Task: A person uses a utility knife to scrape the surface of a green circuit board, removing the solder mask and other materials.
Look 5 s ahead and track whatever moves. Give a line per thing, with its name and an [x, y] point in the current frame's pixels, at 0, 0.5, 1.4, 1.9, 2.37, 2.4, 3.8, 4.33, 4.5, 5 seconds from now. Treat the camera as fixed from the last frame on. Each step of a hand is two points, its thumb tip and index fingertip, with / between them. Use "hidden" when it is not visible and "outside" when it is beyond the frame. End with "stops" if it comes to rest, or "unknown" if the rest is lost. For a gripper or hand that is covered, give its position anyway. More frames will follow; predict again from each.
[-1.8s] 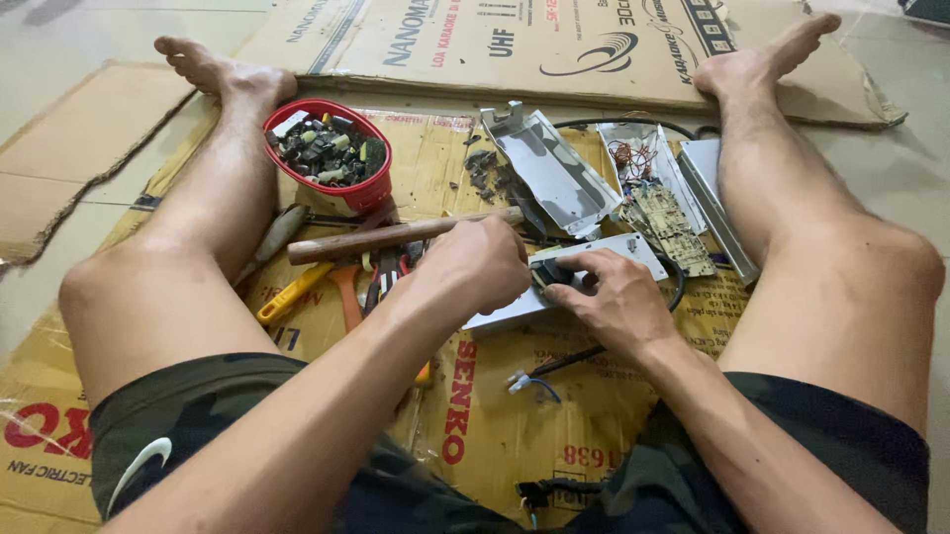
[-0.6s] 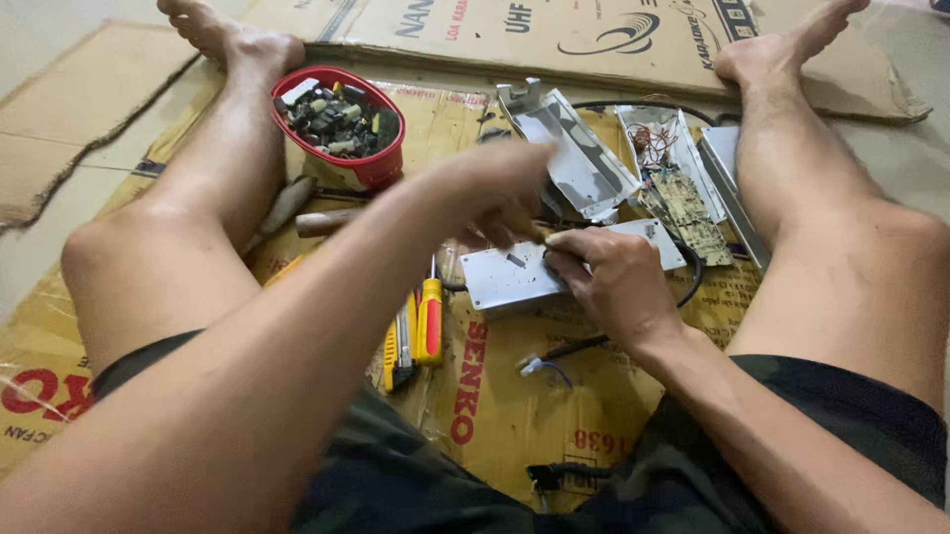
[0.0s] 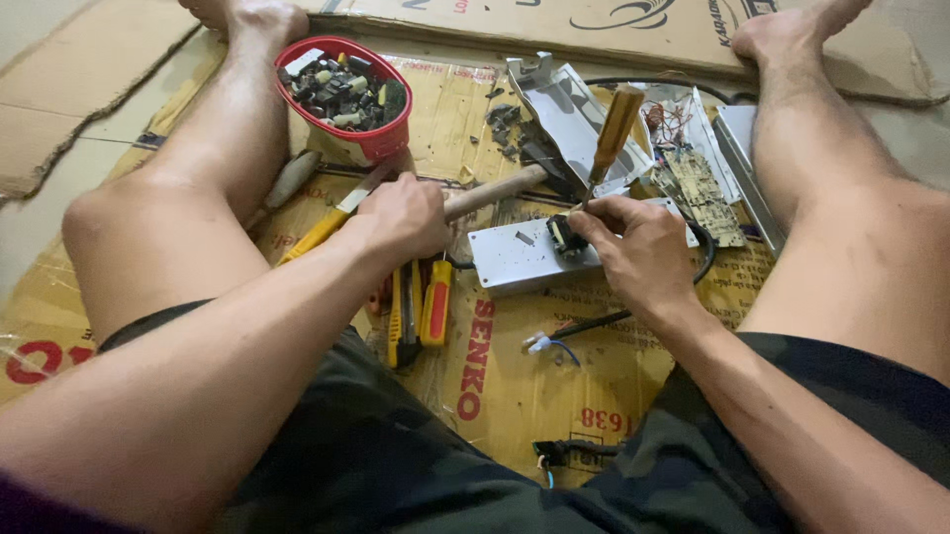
wooden-handled hammer: [453, 206] [488, 245] [470, 219] [446, 242] [446, 242] [446, 242] [446, 242] [446, 237] [451, 224] [550, 87]
amber-handled screwdriver: [606, 153] [624, 159] [688, 146] [626, 169] [620, 173] [622, 172] [638, 184] [633, 174] [632, 171] [614, 163]
left hand: [442, 226]/[433, 218] [506, 255]/[491, 277] [558, 227]/[545, 245] [544, 245]/[538, 229] [546, 242]/[543, 230] [545, 242]/[543, 230] [568, 252]/[560, 216] [454, 263]/[440, 246] [464, 243]/[443, 249] [517, 141]/[479, 239]
right hand: [575, 216]/[576, 215] [576, 211]/[582, 211] [627, 184]/[632, 180] [584, 203]/[586, 213] [582, 201]/[588, 214] [583, 201]/[587, 214] [588, 213]/[584, 216] [582, 207]/[581, 213] [575, 208]/[582, 224] [575, 214]/[596, 226]

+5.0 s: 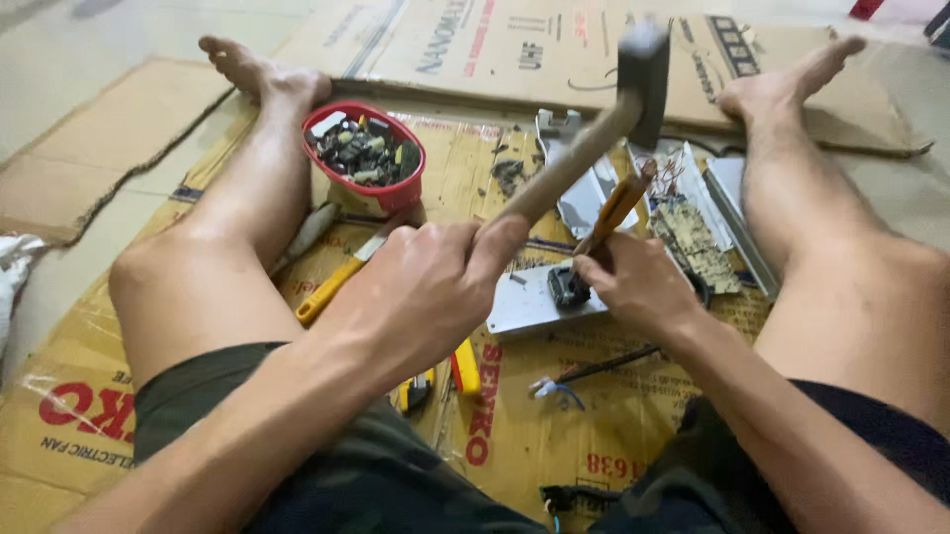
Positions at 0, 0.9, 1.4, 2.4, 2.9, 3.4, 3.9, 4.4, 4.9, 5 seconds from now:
wooden-handled hammer: [542, 193] [550, 191] [564, 143] [547, 222] [569, 179] [564, 142] [474, 236] [456, 294] [456, 284] [456, 284]
amber-handled screwdriver: [610, 220] [605, 227] [603, 229] [611, 227] [617, 224] [619, 224] [645, 243] [683, 248] stops
small black transformer: [568, 288] [568, 288] [568, 288] [568, 288] [568, 288] [568, 288] [568, 288] [568, 288] [578, 272] [575, 269]
left hand: [519, 215]/[487, 295] [541, 232]/[501, 258] [559, 191]/[498, 222] [543, 240]/[503, 297] [557, 209]/[516, 244] [565, 177]/[527, 202] [487, 256]/[459, 275] [587, 305]/[558, 263] [576, 286]/[570, 252] [572, 284]/[562, 253]
right hand: [575, 265]/[596, 276] [575, 259]/[586, 271] [575, 262]/[589, 255] [577, 263]/[593, 261] [579, 261]/[595, 261] [584, 263]/[591, 265] [593, 267]/[595, 274] [632, 266]/[633, 280] [626, 258]/[625, 278] [630, 258]/[625, 278]

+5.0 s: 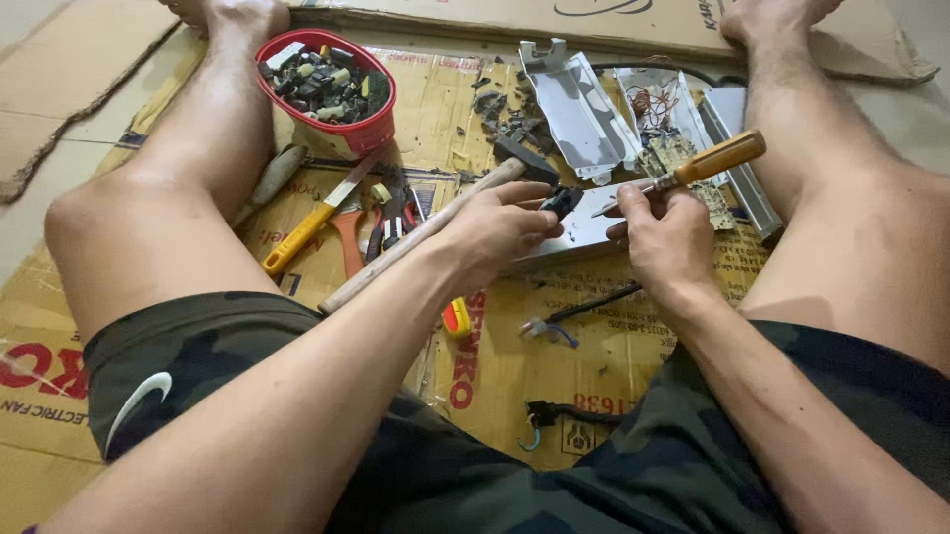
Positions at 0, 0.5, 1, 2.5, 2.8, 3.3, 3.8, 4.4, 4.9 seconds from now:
amber-handled screwdriver: [680, 175] [667, 176] [661, 176] [569, 205] hidden hidden hidden hidden [584, 196]
small black transformer: [560, 203] [553, 208] [543, 221] [549, 222] [552, 224] [559, 221] [558, 216] [557, 211] [541, 225]
left hand: [557, 222]/[546, 191] [542, 177]/[557, 221] [534, 188]/[545, 222] [552, 192]/[539, 230] [570, 194]/[537, 210] [570, 198]/[549, 209] [554, 209]/[540, 197] [553, 209]/[553, 221] [485, 235]/[474, 223]
right hand: [619, 191]/[614, 214] [604, 191]/[605, 213] [605, 191]/[596, 215] [558, 229]/[563, 231] [560, 203]/[557, 215] [574, 200]/[544, 220] [564, 221]/[564, 206] [564, 214]/[566, 204] [554, 233]/[570, 217]

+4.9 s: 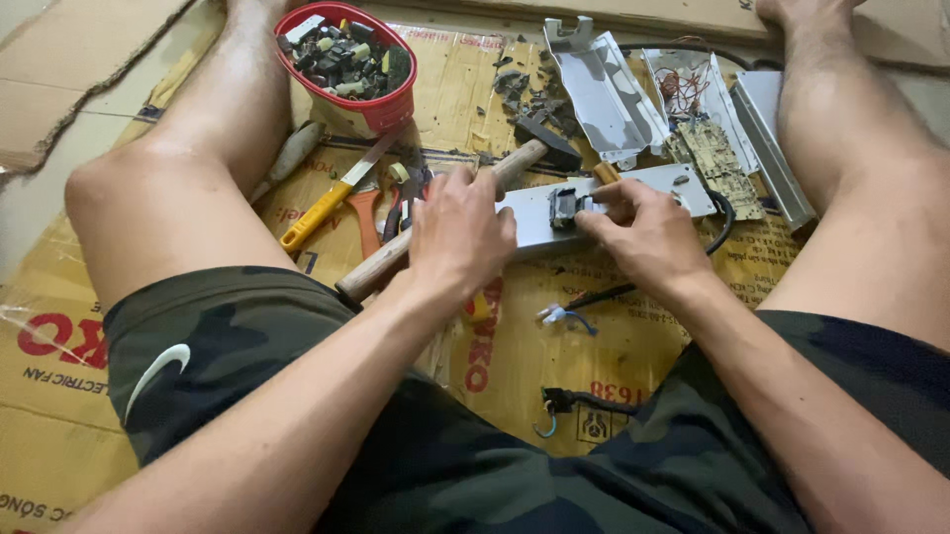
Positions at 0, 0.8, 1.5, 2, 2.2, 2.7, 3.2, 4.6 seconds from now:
amber-handled screwdriver: [610, 179] [605, 179] [603, 179] [616, 177] [616, 189] [600, 197] [630, 198] [620, 124]
small black transformer: [566, 208] [565, 206] [570, 203] [569, 204] [552, 216] [561, 212] [544, 212] [561, 212]
left hand: [505, 217]/[494, 205] [418, 204]/[422, 215] [507, 229]/[510, 230] [495, 237]/[489, 227] [508, 230]/[500, 215] [553, 225]/[555, 185] [546, 230]/[535, 202] [548, 230]/[557, 201]
right hand: [577, 216]/[593, 201] [572, 217]/[590, 208] [568, 213]/[591, 204] [581, 216]/[592, 193] [567, 203]/[574, 224] [587, 198]/[573, 235] [623, 221]/[648, 210] [590, 148]/[589, 162]

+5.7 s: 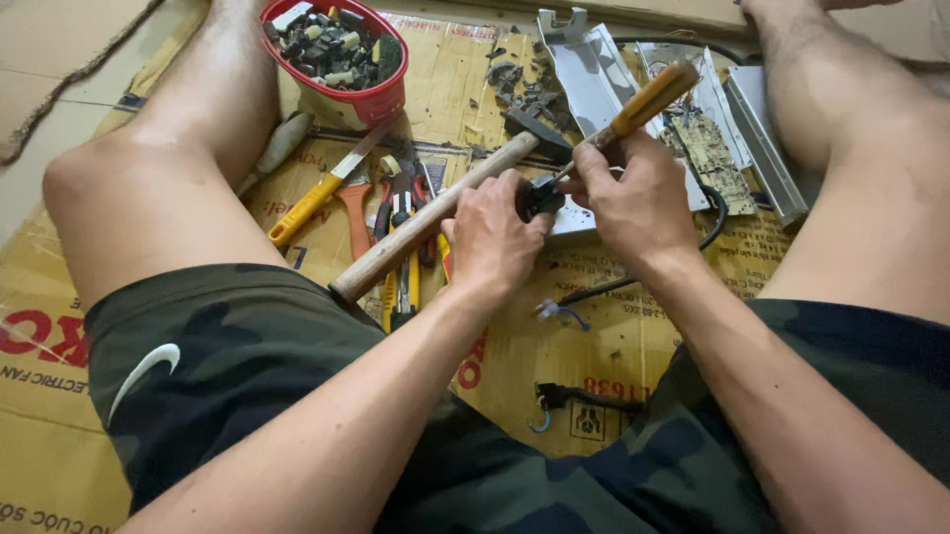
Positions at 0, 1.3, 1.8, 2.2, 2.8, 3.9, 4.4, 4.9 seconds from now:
wooden-handled hammer: [442, 208] [442, 208] [442, 208] [454, 182] [543, 121] [522, 200] [524, 201] [529, 222]
amber-handled screwdriver: [620, 126] [683, 155] [604, 139] stops
small black transformer: [540, 197] [570, 211] [564, 213] [572, 202] [584, 196] [582, 194] [580, 197] [582, 203]
left hand: [545, 220]/[528, 192] [540, 238]/[561, 195] [529, 220]/[536, 179] [450, 199]/[440, 199] [528, 168]/[504, 235] [501, 228]/[500, 282] [502, 230]/[501, 285] [512, 251]/[496, 300]
right hand: [583, 140]/[576, 153] [625, 183]/[616, 211] [570, 220]/[587, 196] [571, 213]/[594, 194] [579, 208]/[595, 191] [584, 199]/[603, 197] [584, 209]/[607, 175] [572, 213]/[599, 204]

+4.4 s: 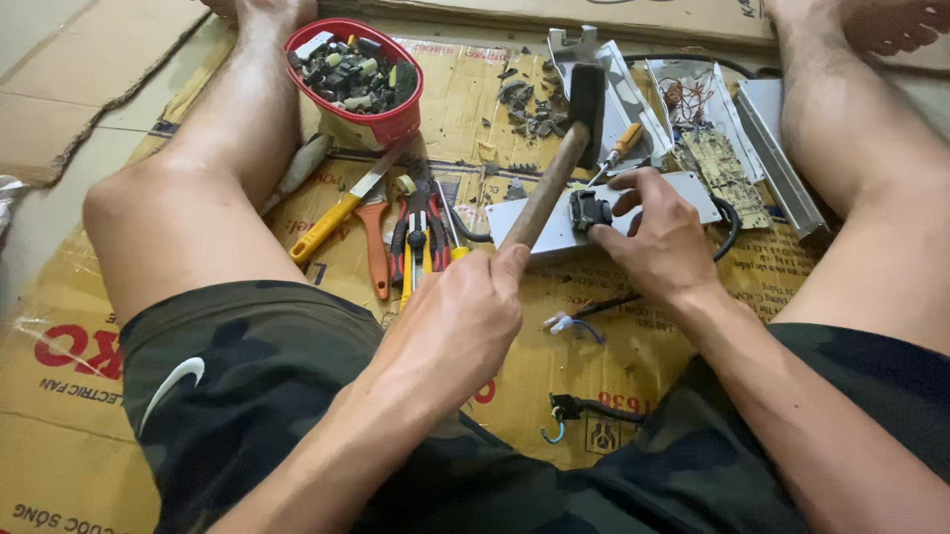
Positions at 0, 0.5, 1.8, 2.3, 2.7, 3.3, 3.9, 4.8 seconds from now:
wooden-handled hammer: [531, 220] [536, 240] [473, 207] [452, 228] [452, 228] [452, 228] [452, 228] [477, 183]
small black transformer: [589, 212] [591, 218] [580, 217] [546, 251] [548, 246] [547, 236] [544, 230] [593, 196]
left hand: [511, 247]/[511, 300] [521, 267]/[507, 314] [478, 218]/[459, 211] [550, 250]/[542, 242] [544, 245]/[536, 232] [534, 246]/[532, 226] [538, 247]/[526, 230] [480, 221]/[468, 233]
right hand: [593, 224]/[616, 191] [581, 228]/[608, 219] [591, 231]/[608, 204] [553, 246]/[545, 210] [556, 233]/[545, 234] [541, 253]/[540, 228] [543, 256]/[539, 217] [602, 211]/[619, 198]

